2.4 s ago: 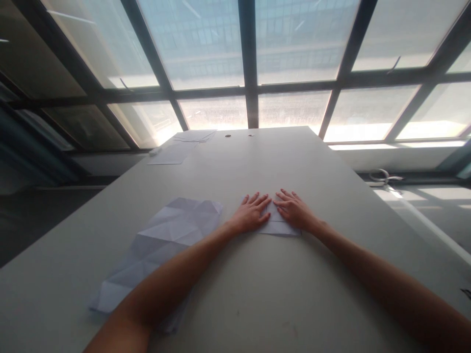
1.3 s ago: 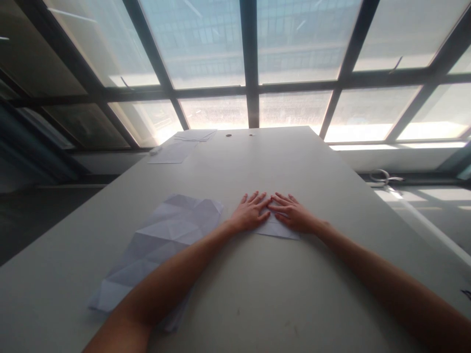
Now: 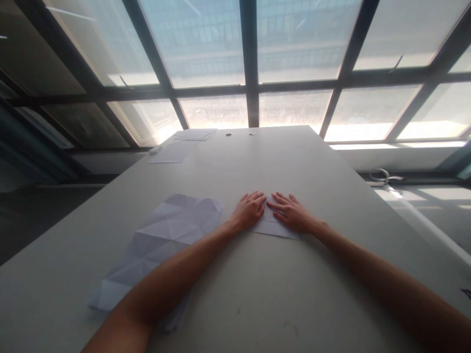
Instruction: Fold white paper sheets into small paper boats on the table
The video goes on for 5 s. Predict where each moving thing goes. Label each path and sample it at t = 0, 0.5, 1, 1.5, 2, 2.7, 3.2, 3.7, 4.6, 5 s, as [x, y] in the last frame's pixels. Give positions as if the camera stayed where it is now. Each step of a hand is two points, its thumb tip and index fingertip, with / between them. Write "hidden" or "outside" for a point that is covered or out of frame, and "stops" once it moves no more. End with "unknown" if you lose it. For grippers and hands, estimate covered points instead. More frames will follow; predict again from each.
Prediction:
left hand: [263, 206]/[268, 197] [257, 199]/[255, 185] [275, 218]/[277, 200] [275, 216]/[276, 202] [270, 212]/[273, 204] [266, 209]/[273, 201] [274, 216]/[281, 203] [275, 222]/[281, 205] [276, 228]/[285, 209] [278, 221]/[277, 200]
right hand: [275, 214]/[267, 203] [277, 210]/[270, 201] [278, 209]/[272, 199] [278, 209]/[273, 198] [279, 208]/[273, 199] [278, 212]/[271, 211] [277, 208]/[272, 198] [277, 207]/[275, 196] [275, 214]/[275, 196] [278, 213]/[272, 200]

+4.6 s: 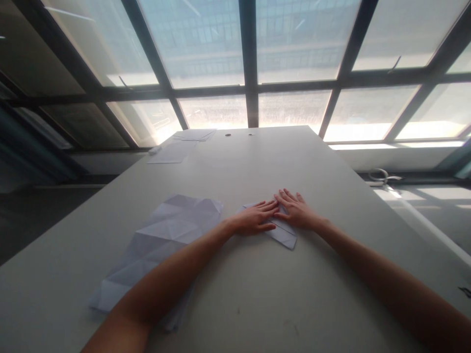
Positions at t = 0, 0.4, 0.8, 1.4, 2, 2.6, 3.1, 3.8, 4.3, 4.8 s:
left hand: [276, 228]/[285, 209] [278, 221]/[277, 200] [266, 209]/[269, 207] [267, 208]/[270, 197] [263, 205]/[267, 194] [264, 207]/[271, 197] [264, 208]/[265, 194] [264, 207]/[265, 196] [263, 206]/[264, 197] [261, 206]/[262, 195]
right hand: [274, 214]/[274, 196] [278, 213]/[272, 200] [281, 209]/[268, 203] [278, 216]/[266, 215] [277, 216]/[267, 216] [276, 215]/[265, 213] [276, 214]/[267, 212] stops

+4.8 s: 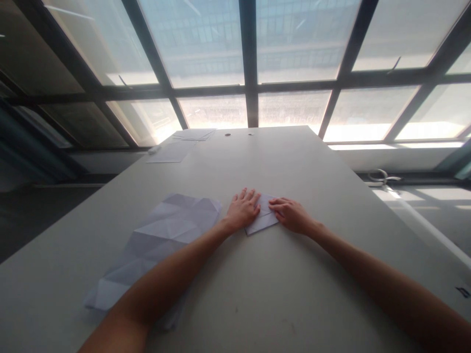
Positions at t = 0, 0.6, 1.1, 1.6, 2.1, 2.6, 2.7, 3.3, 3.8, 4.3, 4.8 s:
small folded white paper triangle: [265, 213] [265, 212] [265, 212] [265, 211] [265, 210] [267, 207] [268, 206] [268, 208] [269, 208] [270, 205] [271, 204]
left hand: [260, 206]/[261, 194] [263, 207]/[270, 201] [263, 208]/[262, 194] [262, 207]/[263, 194] [265, 208]/[268, 208] [267, 206]/[268, 209] [267, 204]/[267, 211] [256, 207]/[269, 203] [272, 216]/[273, 198] [271, 216]/[263, 197] [262, 207]/[253, 191]
right hand: [276, 212]/[267, 212] [276, 213]/[265, 209] [275, 215]/[265, 209] [274, 221]/[266, 210] [277, 220]/[268, 210] [278, 215]/[271, 211] [278, 212]/[271, 211] [279, 205]/[274, 194] [267, 215]/[266, 198] [281, 204]/[285, 192] [293, 199]/[293, 188]

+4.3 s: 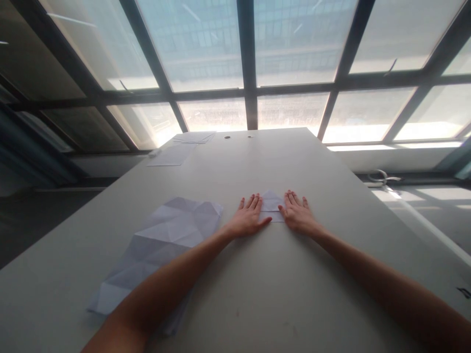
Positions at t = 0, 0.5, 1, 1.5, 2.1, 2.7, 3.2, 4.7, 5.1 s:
small folded white paper triangle: [271, 207] [271, 206] [270, 206] [269, 206] [268, 203] [268, 195] [269, 198] stops
left hand: [271, 218]/[263, 199] [262, 209]/[254, 193] [264, 210]/[272, 202] [268, 217]/[271, 199] [266, 211]/[269, 207] [253, 201]/[263, 196] [266, 213]/[266, 199] [259, 205]/[256, 195] [259, 205]/[260, 194]
right hand: [281, 206]/[285, 194] [293, 201]/[293, 189] [280, 208]/[271, 201] [273, 216]/[269, 199] [276, 211]/[270, 207] [287, 202]/[275, 196] [284, 211]/[276, 198] [282, 203]/[283, 195] [278, 206]/[281, 197]

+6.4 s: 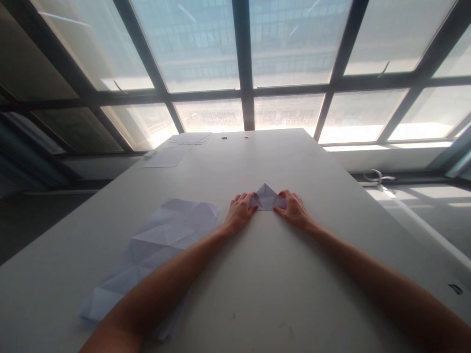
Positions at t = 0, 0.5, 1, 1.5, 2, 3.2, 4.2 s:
small folded white paper triangle: [266, 198] [268, 199] [271, 196] [273, 195] stops
left hand: [256, 205]/[257, 193] [255, 204]/[257, 193] [247, 191]/[249, 191] [255, 200]/[250, 197] [259, 200]/[258, 203] [256, 203]/[257, 203] [253, 197]/[254, 194]
right hand: [276, 207]/[278, 196] [280, 201]/[277, 199] [283, 196]/[282, 198] stops

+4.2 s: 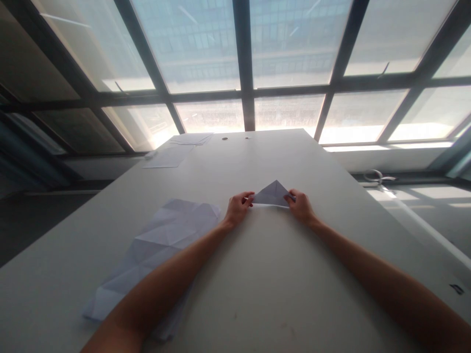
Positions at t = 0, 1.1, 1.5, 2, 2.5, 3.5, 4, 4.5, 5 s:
left hand: [254, 197]/[255, 194] [257, 203]/[262, 200] [256, 201]/[260, 199] [254, 197]/[255, 194] [254, 197]/[255, 194] [256, 197]/[257, 195] [257, 197]/[257, 196] [256, 201]/[255, 188] [263, 213]/[268, 214]
right hand: [285, 196]/[285, 199] [282, 198]/[282, 201] [281, 198]/[281, 200] [294, 187]/[290, 187] [290, 194]/[292, 192] [292, 189]/[296, 184] [289, 190]/[288, 188] [292, 189]/[290, 187] [293, 195]/[291, 194]

